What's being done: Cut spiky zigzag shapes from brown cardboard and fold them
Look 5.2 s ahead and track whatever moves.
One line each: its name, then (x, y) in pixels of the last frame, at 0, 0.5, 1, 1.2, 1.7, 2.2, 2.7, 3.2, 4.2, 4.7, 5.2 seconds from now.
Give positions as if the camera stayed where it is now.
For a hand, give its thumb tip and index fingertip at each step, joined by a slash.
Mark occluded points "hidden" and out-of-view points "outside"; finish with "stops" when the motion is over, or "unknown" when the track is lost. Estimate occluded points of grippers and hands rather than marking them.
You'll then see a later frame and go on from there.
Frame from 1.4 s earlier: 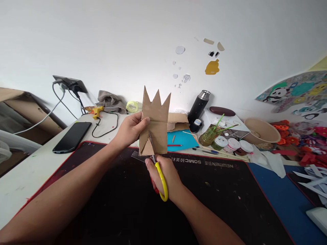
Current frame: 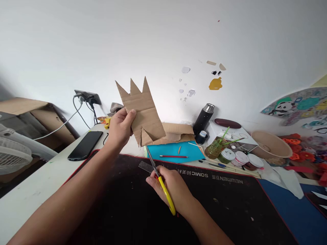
spiky brown cardboard piece: hidden hidden hidden (156, 127) (150, 136) (150, 137) (152, 140) (147, 136) (151, 139) (152, 139) (153, 142)
red and yellow scissors: (160, 180) (152, 198) (154, 184) (152, 184) stops
right hand: (147, 178)/(152, 180) (134, 215)/(143, 191) (149, 189)/(154, 179) (153, 191)/(151, 177) (154, 171)/(152, 171) (164, 156)/(162, 165) (163, 156)/(161, 165) (164, 157)/(168, 173) (163, 158)/(163, 172) stops

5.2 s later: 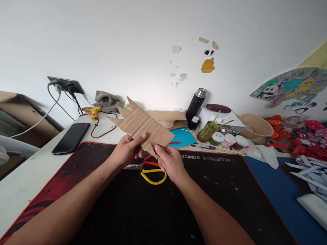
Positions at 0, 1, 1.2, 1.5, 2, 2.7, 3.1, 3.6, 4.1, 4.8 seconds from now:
spiky brown cardboard piece: (145, 129) (148, 132) (147, 132) (148, 132) (147, 132) (129, 118) (110, 113) (101, 109) (137, 121) (112, 113)
red and yellow scissors: (146, 169) (146, 169) (146, 169) (146, 169) (146, 169) (146, 169) (143, 170) (144, 160) (157, 150) (157, 152)
left hand: (149, 134)/(143, 149) (151, 137)/(145, 151) (151, 137)/(146, 151) (150, 137)/(146, 150) (151, 137)/(146, 151) (132, 122)/(129, 130) (116, 115)/(114, 119) (108, 112)/(106, 118) (137, 126)/(139, 125) (119, 115)/(118, 118)
right hand: (154, 144)/(159, 157) (153, 146)/(150, 152) (153, 147)/(150, 153) (152, 147)/(151, 155) (153, 147)/(150, 154) (151, 149)/(150, 154) (149, 174)/(144, 166) (147, 165)/(149, 163) (155, 144)/(156, 148) (160, 143)/(147, 146)

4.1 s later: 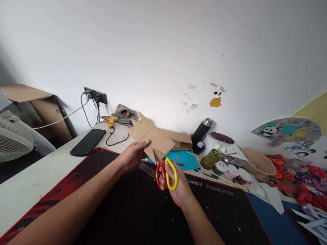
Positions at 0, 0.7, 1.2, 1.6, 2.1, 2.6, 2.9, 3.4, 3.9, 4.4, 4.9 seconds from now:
spiky brown cardboard piece: (152, 138) (133, 128) (139, 129) (137, 129) (145, 138) (144, 137) (147, 138) (148, 142) (150, 141) (147, 144) (148, 143)
red and yellow scissors: (166, 169) (166, 170) (161, 180) (160, 180) (159, 180) stops
left hand: (152, 143)/(152, 142) (138, 131)/(135, 132) (140, 131)/(134, 139) (131, 128)/(131, 128) (141, 134)/(142, 138) (142, 135)/(138, 142) (144, 136)/(140, 146) (148, 139)/(143, 149) (149, 140)/(144, 150) (144, 135)/(141, 139) (146, 136)/(144, 139)
right hand: (166, 163)/(164, 167) (171, 163)/(156, 163) (159, 176)/(147, 175) (149, 181)/(147, 176) (147, 182)/(147, 176) (147, 181)/(146, 176) (146, 183)/(147, 178) (147, 181)/(147, 177) (147, 180)/(148, 179) (146, 182)/(148, 182) (145, 184)/(148, 180)

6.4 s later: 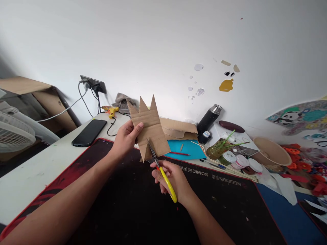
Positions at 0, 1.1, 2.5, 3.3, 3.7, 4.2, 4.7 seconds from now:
spiky brown cardboard piece: (150, 131) (151, 133) (150, 131) (137, 116) (140, 118) (138, 118) (143, 120)
red and yellow scissors: (161, 170) (160, 172) (160, 171) (157, 175) (158, 172) (155, 176) (157, 175)
left hand: (144, 123)/(143, 128) (149, 125)/(147, 127) (145, 122)/(145, 125) (127, 112)/(126, 114) (133, 115)/(130, 119) (129, 114)/(127, 118) (135, 117)/(134, 120)
right hand: (148, 170)/(150, 167) (150, 170)/(151, 174) (150, 171)/(152, 171) (146, 175)/(146, 174) (150, 174)/(147, 171) (144, 184)/(143, 175) (149, 181)/(145, 172)

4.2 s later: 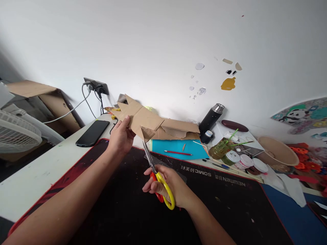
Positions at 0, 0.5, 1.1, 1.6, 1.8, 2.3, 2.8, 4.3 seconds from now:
spiky brown cardboard piece: (139, 118) (144, 120) (150, 124) (152, 126) (153, 127) (154, 128) (153, 129) (146, 121)
red and yellow scissors: (157, 176) (159, 175) (163, 172) (164, 172) (165, 172) (166, 172) (165, 172) (171, 168)
left hand: (130, 115)/(129, 119) (137, 117)/(135, 120) (145, 123)/(143, 126) (149, 126)/(146, 130) (149, 127)/(146, 130) (151, 128)/(147, 131) (151, 128)/(146, 131) (145, 122)/(141, 127)
right hand: (146, 184)/(145, 175) (151, 180)/(147, 172) (152, 170)/(150, 168) (153, 167)/(152, 167) (154, 164)/(154, 170) (155, 164)/(160, 174) (156, 167)/(163, 176) (160, 157)/(160, 164)

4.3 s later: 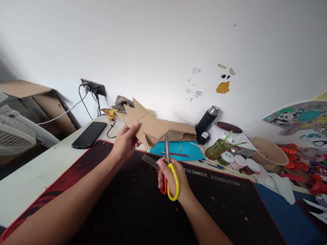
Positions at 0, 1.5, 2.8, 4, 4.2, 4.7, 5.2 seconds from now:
spiky brown cardboard piece: (144, 122) (157, 135) (146, 126) (141, 105) (153, 127) (155, 137) (157, 136)
red and yellow scissors: (168, 169) (173, 169) (174, 164) (169, 167) (178, 163) stops
left hand: (142, 123)/(139, 129) (157, 135)/(153, 139) (146, 127)/(142, 130) (140, 105)/(137, 108) (151, 124)/(148, 126) (154, 135)/(154, 136) (157, 138)/(157, 139)
right hand: (157, 159)/(158, 165) (164, 155)/(166, 165) (166, 154)/(169, 170) (160, 158)/(156, 164) (174, 148)/(167, 155) (167, 153)/(167, 163) (168, 152)/(168, 160)

